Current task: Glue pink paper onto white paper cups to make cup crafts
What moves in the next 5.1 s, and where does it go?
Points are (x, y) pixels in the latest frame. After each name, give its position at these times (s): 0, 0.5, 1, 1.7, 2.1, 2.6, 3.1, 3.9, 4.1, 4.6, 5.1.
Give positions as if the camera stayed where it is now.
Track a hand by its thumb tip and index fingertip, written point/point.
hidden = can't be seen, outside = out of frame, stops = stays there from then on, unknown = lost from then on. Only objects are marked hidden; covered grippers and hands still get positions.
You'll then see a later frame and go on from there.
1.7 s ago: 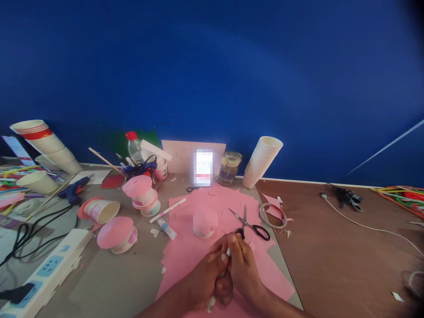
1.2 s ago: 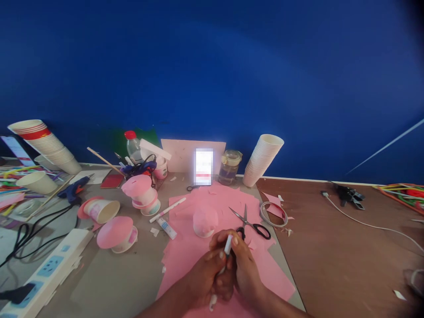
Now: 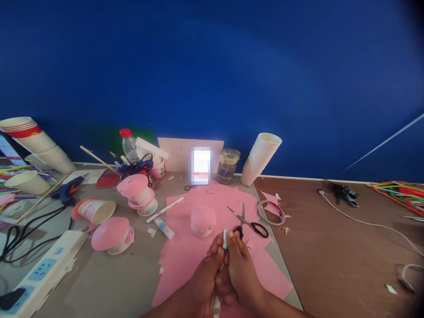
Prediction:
white marker with teal band: (221, 276) (220, 263) (219, 260) (222, 261) (222, 263) (220, 262) (221, 265) (219, 272) (217, 271) (225, 257) (226, 274)
white marker cap: (225, 237) (226, 231) (225, 230) (229, 229) (227, 232) (222, 232) (224, 232) hidden hidden hidden (267, 207)
left hand: (219, 245)/(225, 265) (219, 243)/(229, 253) (221, 244)/(226, 256) (224, 243)/(227, 254) (223, 245)/(228, 258) (221, 240)/(224, 252) (224, 244)/(224, 266) (221, 243)/(225, 259) (221, 243)/(225, 261) (230, 244)/(232, 255) (227, 250)/(234, 265)
right hand: (230, 229)/(217, 247) (228, 225)/(217, 235) (227, 230)/(214, 236) (230, 227)/(220, 242) (230, 222)/(221, 230) (222, 227)/(216, 234) (223, 229)/(217, 239) (225, 229)/(215, 242) (226, 228)/(216, 242) (228, 228)/(217, 237) (271, 195)/(261, 205)

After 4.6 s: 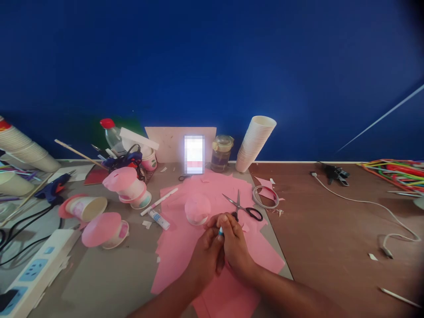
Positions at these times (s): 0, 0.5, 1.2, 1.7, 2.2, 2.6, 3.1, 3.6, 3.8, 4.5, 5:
white marker with teal band: (220, 243) (222, 259) (231, 266) (219, 262) (215, 256) (241, 228) (231, 217) (223, 220) (227, 221) stops
white marker cap: hidden (260, 192) (223, 206) (221, 213) (221, 213) (221, 213) hidden hidden hidden hidden hidden
left hand: (224, 230)/(227, 241) (222, 236)/(229, 250) (227, 243)/(230, 249) (214, 235)/(217, 244) (212, 234)/(211, 241) (205, 239)/(219, 250) (199, 228)/(183, 200) (201, 221)/(183, 197) (196, 213)/(180, 196) (193, 209)/(196, 198) (192, 210)/(200, 196)
right hand: (222, 216)/(212, 225) (264, 180)/(255, 191) (224, 208)/(221, 205) (229, 244)/(220, 240) (209, 257)/(204, 253) (232, 218)/(224, 210) (223, 216)/(220, 203) (219, 221)/(211, 205) (219, 222)/(214, 208) (218, 223)/(212, 209) (219, 231)/(211, 217)

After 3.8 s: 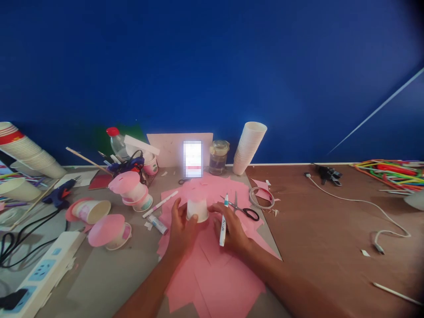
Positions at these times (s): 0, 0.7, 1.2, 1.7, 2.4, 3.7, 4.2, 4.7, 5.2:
white marker with teal band: (224, 221) (223, 223) (225, 223) (219, 229) (221, 226) (220, 221) (220, 222) (220, 222) (224, 222)
left hand: (195, 213)/(180, 198) (192, 210)/(195, 200) (191, 210)/(198, 197) (197, 219)/(200, 201) (198, 218)/(201, 203) (205, 221)/(208, 208) (206, 222)/(210, 207) (206, 222)/(210, 209) (205, 221)/(207, 202)
right hand: (217, 222)/(211, 208) (217, 223)/(210, 209) (218, 231)/(210, 218) (215, 226)/(204, 214) (214, 222)/(212, 209) (214, 224)/(209, 209) (215, 225)/(211, 208) (215, 225)/(211, 207) (216, 219)/(216, 204)

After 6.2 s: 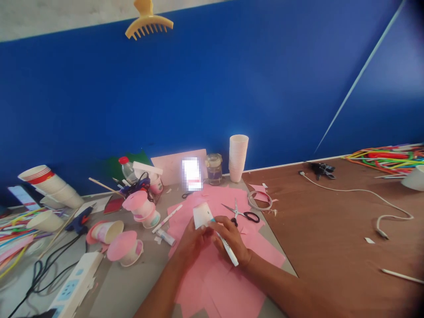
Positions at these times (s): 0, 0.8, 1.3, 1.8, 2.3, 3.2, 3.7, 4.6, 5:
white marker with teal band: (226, 246) (225, 239) (225, 239) (226, 238) (226, 237) (227, 237) (230, 238) (229, 235) (228, 234)
right hand: (214, 237)/(209, 223) (217, 231)/(214, 223) (217, 232)/(212, 224) (217, 231)/(213, 223) (217, 230)/(214, 222) (220, 234)/(215, 220) (220, 231)/(217, 221) stops

